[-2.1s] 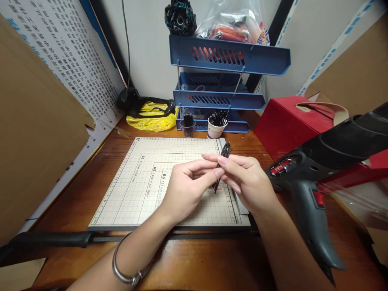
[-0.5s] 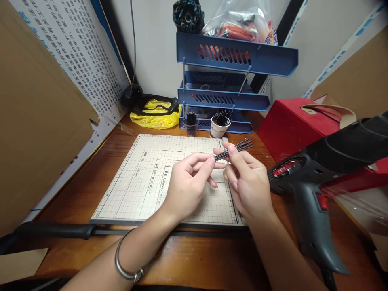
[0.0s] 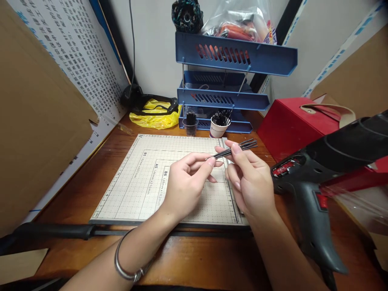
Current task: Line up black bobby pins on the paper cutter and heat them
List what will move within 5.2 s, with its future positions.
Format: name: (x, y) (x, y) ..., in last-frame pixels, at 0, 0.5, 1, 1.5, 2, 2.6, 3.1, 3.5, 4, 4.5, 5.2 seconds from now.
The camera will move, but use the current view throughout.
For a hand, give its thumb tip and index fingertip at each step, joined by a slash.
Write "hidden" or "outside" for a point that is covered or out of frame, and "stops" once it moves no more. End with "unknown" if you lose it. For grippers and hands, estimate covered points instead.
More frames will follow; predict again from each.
bunch of black bobby pins: (234, 150) (233, 150) (235, 149) (232, 152) (228, 156) (222, 162) (224, 156) (205, 144) (203, 150) (208, 161) (209, 163)
left hand: (219, 158)/(217, 160) (221, 160)/(218, 159) (216, 155)/(218, 159) (223, 161)/(224, 168) (236, 170)/(231, 180) (216, 154)/(225, 170) (226, 169)/(229, 174) (214, 150)/(216, 152) (211, 151)/(215, 155) (218, 155)/(220, 157) (215, 155)/(215, 157)
right hand: (233, 143)/(223, 146) (231, 142)/(223, 147) (239, 139)/(228, 143) (235, 141)/(226, 144) (231, 146)/(222, 148) (223, 151)/(213, 159) (211, 159)/(213, 169) (202, 169)/(197, 168) (200, 175)/(199, 185) (198, 174)/(199, 179) (200, 171)/(196, 176)

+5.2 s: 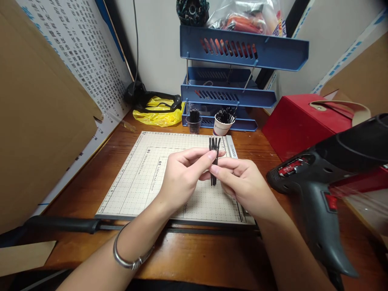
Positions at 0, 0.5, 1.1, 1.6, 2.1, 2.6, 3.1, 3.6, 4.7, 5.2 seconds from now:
bunch of black bobby pins: (214, 161) (214, 160) (214, 161) (213, 164) (213, 165) (213, 166) (213, 163) (230, 150) (214, 162) (212, 164)
single black bobby pin: hidden hidden hidden hidden hidden hidden hidden (196, 156) (199, 183) (199, 183)
left hand: (220, 153)/(220, 155) (223, 151)/(220, 154) (212, 145)/(212, 152) (206, 142)/(210, 154) (205, 142)/(208, 155) (206, 144)/(211, 152) (213, 150)/(211, 152) (198, 146)/(195, 152) (218, 152)/(219, 150) (218, 150)/(213, 150)
right hand: (205, 168)/(201, 174) (206, 167)/(206, 176) (205, 167)/(206, 177) (206, 170)/(206, 177) (206, 169)/(202, 175) (207, 168)/(205, 183) (206, 167)/(204, 179) (221, 151)/(219, 158) (206, 168)/(204, 179) (205, 169)/(200, 173)

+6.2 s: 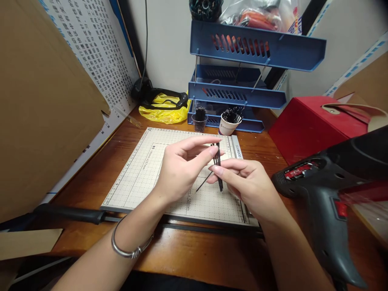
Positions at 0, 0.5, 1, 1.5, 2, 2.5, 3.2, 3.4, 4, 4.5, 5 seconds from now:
bunch of black bobby pins: (218, 166) (220, 168) (224, 164) (223, 165) (222, 166) (222, 168) (220, 169) (220, 169) (221, 170) (214, 159) (212, 145)
left hand: (222, 149)/(224, 142) (232, 152)/(220, 146) (229, 151)/(221, 143) (230, 153)/(220, 144) (229, 149)/(223, 149) (228, 151)/(221, 150) (226, 153)/(222, 150) (225, 153)/(221, 151) (231, 155)/(222, 144) (217, 141)/(212, 142) (207, 131)/(202, 133)
right hand: (210, 168)/(207, 177) (211, 168)/(206, 174) (216, 161)/(211, 171) (217, 163)/(209, 173) (215, 162)/(207, 177) (214, 163)/(207, 178) (211, 168)/(206, 180) (213, 166)/(205, 181) (214, 164)/(206, 183) (211, 167)/(207, 168) (223, 155)/(221, 158)

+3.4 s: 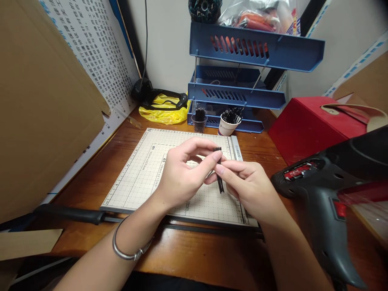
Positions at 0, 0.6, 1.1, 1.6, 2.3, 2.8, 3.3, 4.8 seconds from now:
bunch of black bobby pins: (219, 170) (220, 170) (213, 160) (211, 146) (216, 147) (245, 109) (239, 115) hidden
single black bobby pin: (204, 181) (204, 181) (204, 181) (204, 181) (204, 181) (204, 181) (208, 173) (219, 183)
black heat gun: (338, 171) (338, 171) (338, 171) (338, 171) (338, 171) (338, 171) (338, 171) (345, 167)
left hand: (224, 154)/(220, 152) (230, 155)/(221, 144) (216, 141)/(212, 142) (207, 132)/(202, 134) (210, 136)/(207, 136) (214, 143)/(208, 146) (206, 172)/(203, 174) (214, 181)/(214, 184)
right hand: (212, 166)/(205, 181) (213, 164)/(206, 183) (210, 168)/(207, 168) (223, 156)/(221, 158) (230, 154)/(230, 154) (253, 109)/(250, 111) (245, 113)/(244, 110) (340, 197)/(312, 193)

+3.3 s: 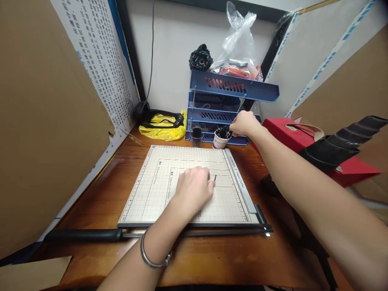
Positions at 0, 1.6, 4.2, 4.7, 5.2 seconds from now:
single black bobby pin: (214, 180) (223, 188) (221, 189) stops
left hand: (211, 181)/(208, 183) (218, 187)/(219, 190) (204, 159)/(201, 163) (208, 185)/(208, 188) (205, 188)/(206, 191)
right hand: (234, 131)/(233, 128) (310, 190)/(293, 190) unknown

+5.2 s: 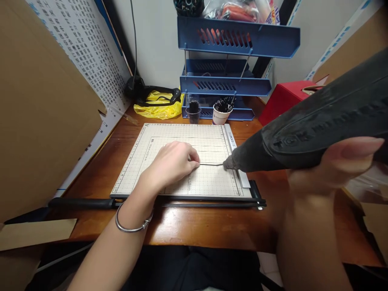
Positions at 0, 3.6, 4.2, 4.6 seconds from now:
black heat gun: (321, 127) (291, 131) (314, 140) (322, 144)
left hand: (196, 164)/(198, 167) (271, 187)/(270, 183) (209, 165)/(207, 167) (212, 159)/(210, 164)
right hand: (338, 127)/(339, 84) (339, 117)/(294, 106) (318, 151)/(301, 134) (342, 145)/(325, 125)

